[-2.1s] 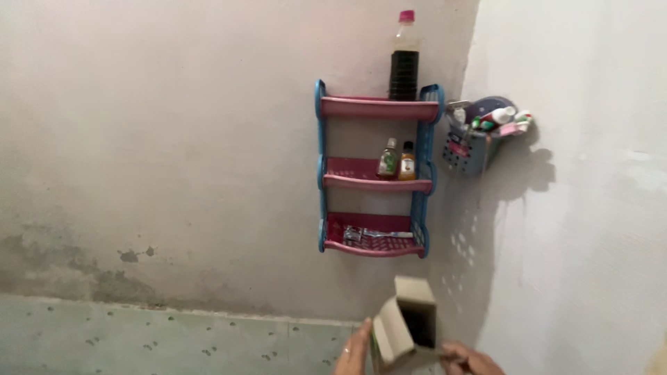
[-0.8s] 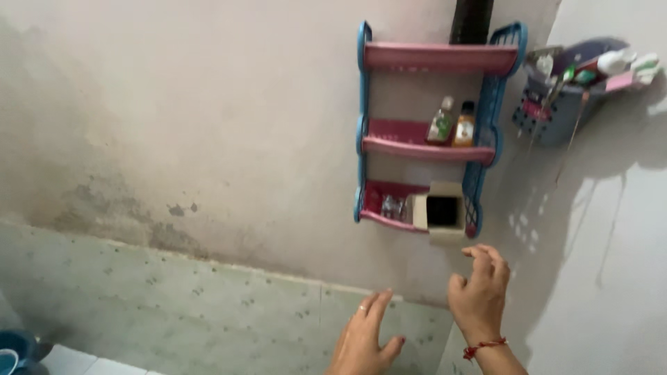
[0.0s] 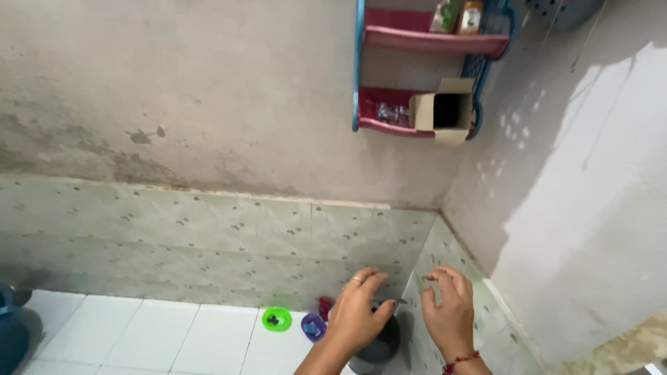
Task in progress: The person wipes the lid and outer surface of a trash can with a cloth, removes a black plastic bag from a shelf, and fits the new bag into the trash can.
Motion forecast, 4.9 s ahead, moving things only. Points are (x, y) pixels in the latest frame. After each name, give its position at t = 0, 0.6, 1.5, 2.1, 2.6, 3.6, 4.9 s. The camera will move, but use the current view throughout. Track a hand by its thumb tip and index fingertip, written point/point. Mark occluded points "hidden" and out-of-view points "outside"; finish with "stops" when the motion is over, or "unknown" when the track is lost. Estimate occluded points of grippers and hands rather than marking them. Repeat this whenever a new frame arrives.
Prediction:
dark grey hinged trash can lid: hidden (366, 290) (366, 290) (366, 290) (366, 290) (357, 333) (347, 339)
white wiping cloth: hidden hidden hidden (372, 281) (372, 281) (373, 316) (359, 335)
left hand: (390, 304)/(382, 275) (362, 307)/(356, 313) (346, 365)/(343, 353) (365, 367)/(362, 348) (357, 353)/(359, 337) (360, 328)/(358, 312) (336, 323)/(348, 312)
right hand: (430, 289)/(429, 278) (419, 303)/(417, 295) (401, 358)/(401, 346) (385, 346)/(385, 337) (377, 342)/(377, 330) (372, 323)/(378, 316) (360, 338)/(370, 333)

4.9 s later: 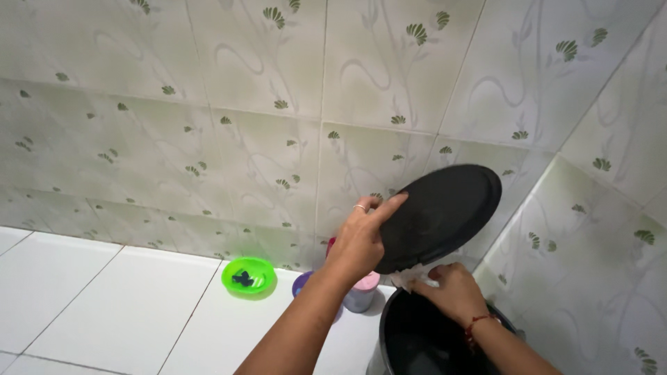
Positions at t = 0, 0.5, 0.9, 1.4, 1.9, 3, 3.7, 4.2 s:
dark grey hinged trash can lid: (438, 218) (433, 220) (433, 216) (433, 219) (463, 207) (452, 220) (445, 222) (445, 215)
white wiping cloth: (415, 278) (408, 281) (423, 253) (472, 211) (400, 210) (443, 247) (490, 237) (418, 263)
left hand: (371, 229)/(404, 196) (361, 227)/(392, 197) (360, 231)/(391, 199) (363, 231)/(384, 213) (375, 218)/(372, 209) (379, 214)/(383, 197) (383, 218)/(387, 202) (381, 211)/(383, 197)
right hand: (415, 284)/(434, 278) (422, 281)/(426, 280) (444, 251)/(443, 257) (477, 220)/(486, 210) (412, 214)/(414, 201) (451, 249)/(456, 241) (492, 243)/(491, 232) (429, 269)/(427, 258)

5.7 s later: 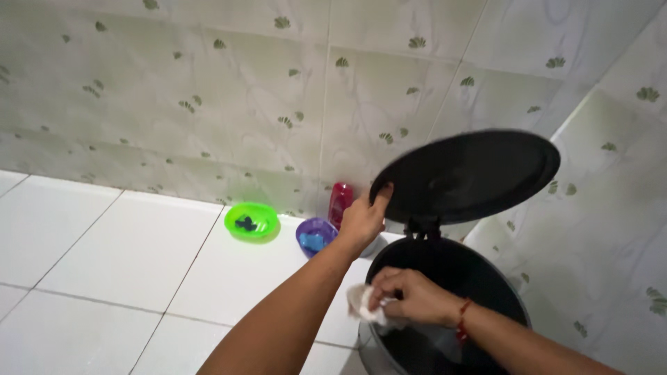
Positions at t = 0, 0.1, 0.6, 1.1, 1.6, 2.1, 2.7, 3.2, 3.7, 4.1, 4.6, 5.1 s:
dark grey hinged trash can lid: (465, 177) (465, 176) (469, 193) (458, 181) (463, 180) (464, 183) (465, 173) (469, 176) (461, 180) (468, 178) stops
white wiping cloth: (366, 303) (381, 336) (442, 257) (452, 274) (456, 278) (420, 279) outside (418, 250) (412, 329) (405, 308) hidden hidden
left hand: (390, 185)/(383, 203) (388, 185)/(380, 212) (408, 209)/(403, 211) (383, 263)/(413, 230) (380, 264)/(407, 225) (381, 270)/(409, 227) (388, 265)/(404, 217) (402, 257)/(403, 221) (382, 272)/(401, 225) (384, 276)/(404, 224) stops
right hand: (388, 314)/(377, 311) (402, 324)/(393, 328) (461, 269)/(456, 264) (466, 275)/(459, 269) (475, 282)/(467, 274) (437, 285)/(434, 275) outside/(420, 373) (413, 261)/(417, 248) (420, 329)/(408, 319) (414, 316)/(409, 306) (403, 371)/(393, 369) (393, 350)/(390, 344)

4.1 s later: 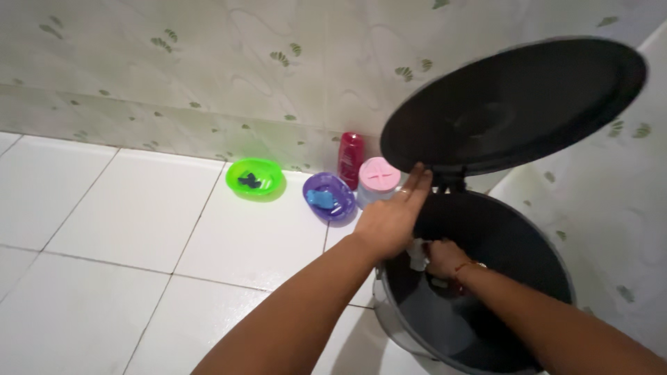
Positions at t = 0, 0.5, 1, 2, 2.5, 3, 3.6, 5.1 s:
dark grey hinged trash can lid: (511, 107) (515, 105) (516, 109) (525, 110) (522, 108) (514, 107) (517, 133) (482, 271)
white wiping cloth: (420, 256) hidden hidden (421, 257) (419, 311) (454, 346) (458, 240) (477, 195)
left hand: (399, 230)/(424, 170) (401, 229)/(425, 169) (401, 230)/(427, 172) (404, 230)/(429, 172) (403, 232)/(429, 171) (403, 230)/(426, 169) (400, 192)/(411, 162) (415, 213)/(390, 198)
right hand: (430, 265)/(424, 254) (418, 318)/(407, 316) (407, 298)/(404, 292) (431, 264)/(428, 259) (413, 303)/(409, 301) (431, 342)/(428, 340) (470, 223)/(466, 216) (479, 193)/(478, 173)

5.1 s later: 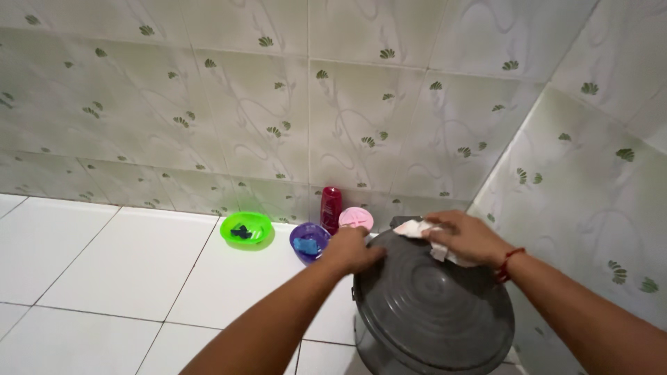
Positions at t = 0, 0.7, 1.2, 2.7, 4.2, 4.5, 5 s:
white wiping cloth: (429, 237) (396, 235) (422, 220) (403, 308) (435, 262) (391, 274) (387, 292)
left hand: (383, 254)/(363, 244) (409, 272)/(389, 236) (408, 275)/(385, 243) (373, 254)/(372, 236) (385, 261)/(370, 235) (371, 245)/(367, 248) (379, 261)/(374, 240)
right hand: (429, 235)/(429, 221) (424, 237)/(407, 226) (405, 228)/(396, 219) (412, 327)/(393, 329) (429, 284)/(410, 270) (401, 291)/(387, 280) (382, 326)/(367, 312)

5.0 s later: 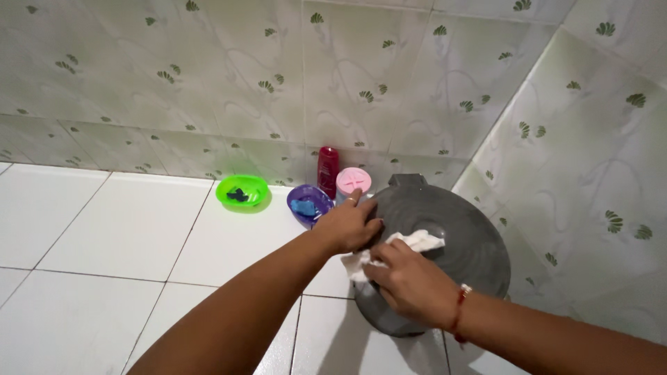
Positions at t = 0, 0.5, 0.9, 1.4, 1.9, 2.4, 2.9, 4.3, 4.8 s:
white wiping cloth: (388, 253) (416, 291) (405, 269) (491, 287) (505, 249) (452, 185) (370, 197) (426, 217) (468, 222)
left hand: (379, 223)/(374, 202) (418, 251)/(408, 208) (410, 247)/(401, 213) (423, 257)/(401, 204) (424, 259)/(401, 206) (404, 227)/(376, 184) (361, 167)/(345, 164) (391, 219)/(382, 214) (421, 313)/(443, 246)
right hand: (383, 287)/(367, 274) (423, 348)/(397, 315) (398, 311)/(386, 292) (489, 321)/(482, 314) (519, 258)/(512, 254) (468, 193)/(457, 186) (379, 225)/(362, 222) (442, 227)/(440, 214) (469, 208)/(472, 208)

